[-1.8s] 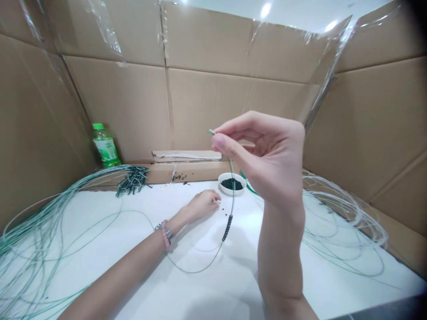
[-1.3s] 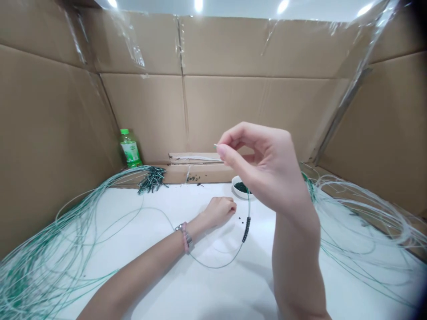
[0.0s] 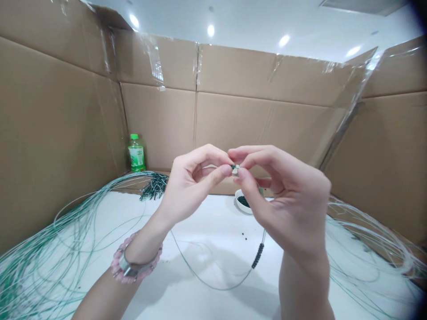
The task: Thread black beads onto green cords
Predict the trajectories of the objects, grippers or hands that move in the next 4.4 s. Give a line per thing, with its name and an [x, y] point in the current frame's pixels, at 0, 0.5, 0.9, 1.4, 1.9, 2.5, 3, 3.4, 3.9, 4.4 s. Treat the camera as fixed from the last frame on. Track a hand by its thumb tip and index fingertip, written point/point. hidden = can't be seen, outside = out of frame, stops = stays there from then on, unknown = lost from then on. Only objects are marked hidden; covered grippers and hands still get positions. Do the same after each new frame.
green cord strung with black beads: [253, 268] [253, 271] [251, 272] [251, 272] [252, 272] [248, 262] [249, 258] [248, 260] stops
left hand: [234, 169]/[236, 170] [231, 174]/[238, 175] [231, 174]/[239, 175] [230, 175]/[240, 176] [234, 173]/[239, 173] [234, 169]/[240, 167] [241, 173]/[236, 167] [237, 172]/[234, 169] [236, 174]/[235, 169] [237, 178]/[238, 171]

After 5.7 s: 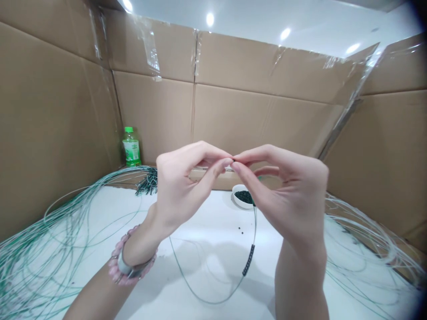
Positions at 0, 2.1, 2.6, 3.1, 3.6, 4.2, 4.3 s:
green cord strung with black beads: [244, 276] [264, 255] [263, 280] [260, 279] [261, 275] [257, 258] [258, 258]
small black bead: [240, 228] [243, 200] [231, 161] [233, 160] [234, 163] [230, 161] [228, 160]
left hand: [232, 163]/[236, 166] [245, 195]/[242, 199] [239, 161]/[235, 160] [236, 160]/[236, 157] [235, 164]/[238, 163] [230, 164]/[233, 163] [228, 162]/[232, 161]
right hand: [238, 168]/[233, 167] [253, 159]/[253, 165] [238, 169]/[238, 168] [236, 171]/[237, 170] [242, 173]/[241, 173] [239, 165]/[239, 170] [238, 164]/[237, 167]

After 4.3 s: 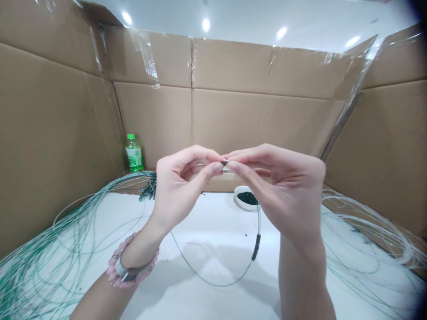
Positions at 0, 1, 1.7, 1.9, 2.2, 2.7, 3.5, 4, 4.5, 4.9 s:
green cord strung with black beads: [253, 260] [246, 272] [247, 271] [248, 269] [248, 266] [245, 271] [262, 245] [301, 258] [303, 280] [299, 289]
small black bead: [223, 164] [231, 170] [232, 170] [231, 168] [228, 167] hidden hidden hidden hidden hidden
small black bead: [246, 235] [246, 235] [246, 235] [246, 235] [246, 235] [246, 235] hidden hidden hidden [256, 156]
left hand: [224, 166]/[226, 164] [226, 171]/[230, 170] [225, 171]/[231, 171] [223, 169]/[231, 171] [223, 169]/[226, 170] [220, 166]/[220, 169] [244, 232]/[245, 231] unknown
right hand: [232, 167]/[230, 170] [241, 177]/[234, 180] [242, 175]/[234, 180] [241, 173]/[232, 177] [235, 171]/[230, 176] [233, 182]/[233, 185] [247, 153]/[254, 167] [279, 152]/[285, 166] [282, 153]/[287, 158] [273, 163]/[275, 161]

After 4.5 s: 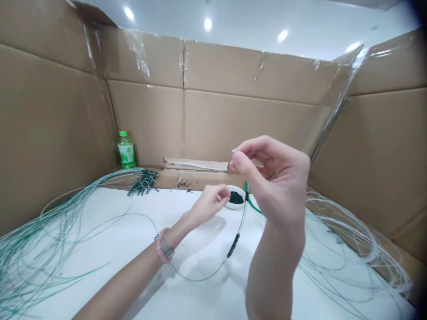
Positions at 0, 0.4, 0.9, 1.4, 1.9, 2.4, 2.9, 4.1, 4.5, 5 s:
green cord strung with black beads: [228, 258] [213, 262] [199, 259] [198, 257] [197, 255] [198, 256] [199, 255] [193, 260] [196, 262] [207, 253]
small black bead: hidden [206, 154] [190, 154] [201, 149] [203, 149] [203, 150] [201, 149] [203, 152] [207, 154] hidden
right hand: [234, 153]/[234, 158] [222, 161]/[218, 159] [209, 167]/[204, 165] [210, 161]/[201, 158] [211, 162]/[200, 158] [211, 163]/[202, 158] [212, 163]/[201, 157] [213, 162]/[207, 158] [216, 163]/[209, 161] [219, 162]/[213, 168]

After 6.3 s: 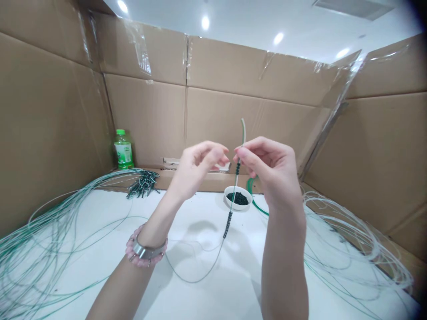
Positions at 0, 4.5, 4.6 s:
green cord strung with black beads: [223, 238] [192, 301] [190, 299]
left hand: [228, 149]/[231, 157] [133, 280]/[110, 294] [135, 288]/[120, 303]
right hand: [236, 152]/[236, 158] [240, 275]/[241, 277] [240, 274]/[242, 278]

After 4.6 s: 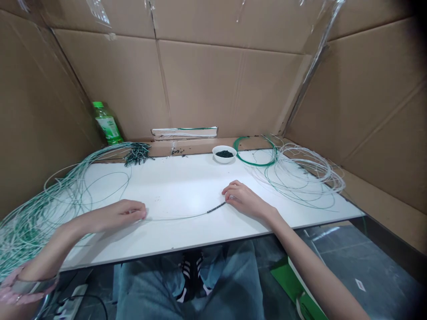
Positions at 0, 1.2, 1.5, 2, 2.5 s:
green cord strung with black beads: [190, 217] [144, 220] [143, 220] stops
left hand: [148, 214]/[140, 225] [217, 182]/[216, 193] [213, 178]/[212, 191] [213, 179]/[207, 191] [212, 179]/[207, 190]
right hand: [226, 200]/[227, 203] [218, 188]/[216, 191] [215, 190]/[208, 188] [212, 179]/[216, 187] [209, 180]/[210, 180]

